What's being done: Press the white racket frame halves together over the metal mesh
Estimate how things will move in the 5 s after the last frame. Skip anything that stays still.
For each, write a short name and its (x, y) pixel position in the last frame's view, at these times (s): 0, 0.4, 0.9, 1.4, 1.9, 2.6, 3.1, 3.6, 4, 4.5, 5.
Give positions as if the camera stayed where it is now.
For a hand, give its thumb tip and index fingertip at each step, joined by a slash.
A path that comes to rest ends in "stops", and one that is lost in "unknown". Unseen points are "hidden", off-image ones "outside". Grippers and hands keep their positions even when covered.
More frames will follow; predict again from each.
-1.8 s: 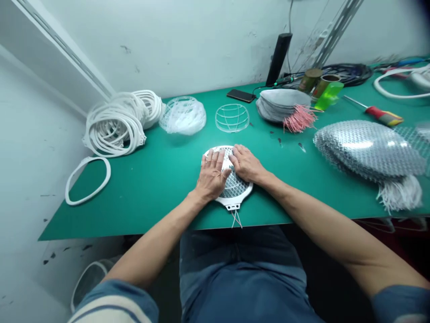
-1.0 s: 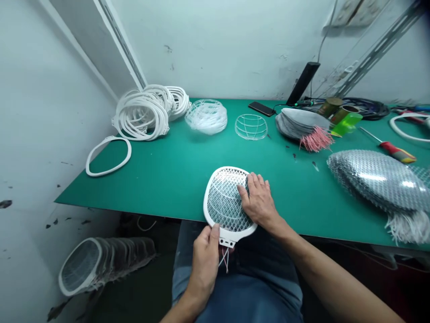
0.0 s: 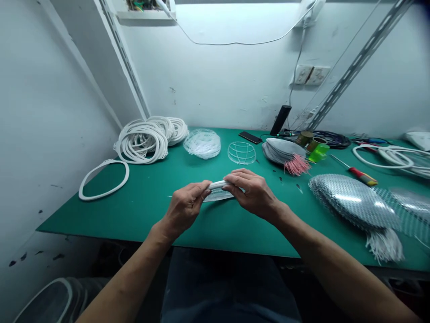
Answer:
white racket head with metal mesh: (217, 190) (222, 189) (224, 188) (224, 186) (221, 186) (220, 185) (220, 185) (220, 184) (223, 184) (229, 183) (232, 184)
left hand: (208, 193)/(213, 184) (216, 191)/(221, 178) (229, 185)/(232, 180) (229, 182)/(230, 182) (230, 181)/(229, 188) (224, 181)/(226, 172) (223, 181)/(226, 179) (215, 178)/(219, 173) (226, 177)/(227, 175) (233, 179)/(235, 174) (241, 178)/(238, 182)
right hand: (227, 188)/(223, 182) (237, 184)/(231, 178) (232, 183)/(228, 182) (230, 180)/(228, 183) (229, 180)/(228, 185) (230, 179)/(227, 179) (228, 177)/(225, 180) (237, 177)/(231, 172) (233, 177)/(229, 175) (240, 179)/(233, 180) (241, 180)/(235, 180)

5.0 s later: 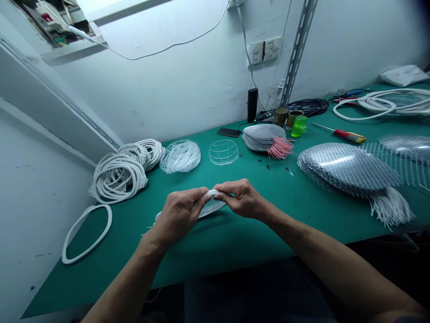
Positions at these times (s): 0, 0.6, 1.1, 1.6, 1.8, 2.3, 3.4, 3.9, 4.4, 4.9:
left hand: (210, 197)/(212, 200) (212, 196)/(210, 187) (198, 207)/(202, 200) (202, 205)/(204, 196) (203, 204)/(206, 195) (204, 198)/(210, 194) (205, 193)/(209, 195) (202, 197)/(202, 196) (195, 200)/(198, 192) (187, 201)/(191, 194)
right hand: (214, 197)/(211, 197) (220, 194)/(214, 193) (217, 203)/(209, 194) (208, 197)/(212, 205) (210, 196)/(219, 202) (221, 192)/(224, 199) (210, 194)/(211, 196) (206, 193)/(201, 194) (204, 194)/(200, 191) (208, 195)/(204, 191)

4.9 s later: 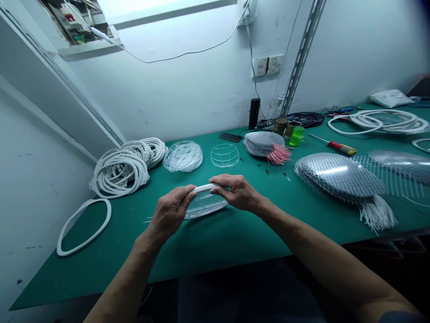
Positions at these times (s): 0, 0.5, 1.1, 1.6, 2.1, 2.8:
left hand: (194, 195)/(197, 189) (197, 196)/(198, 188) (208, 200)/(209, 196) (192, 206)/(195, 196) (200, 208)/(204, 200) (201, 208)/(204, 202)
right hand: (213, 190)/(209, 187) (220, 193)/(216, 194) (214, 196)/(210, 196) (228, 195)/(222, 194) (224, 198)/(217, 197) (214, 203)/(206, 196)

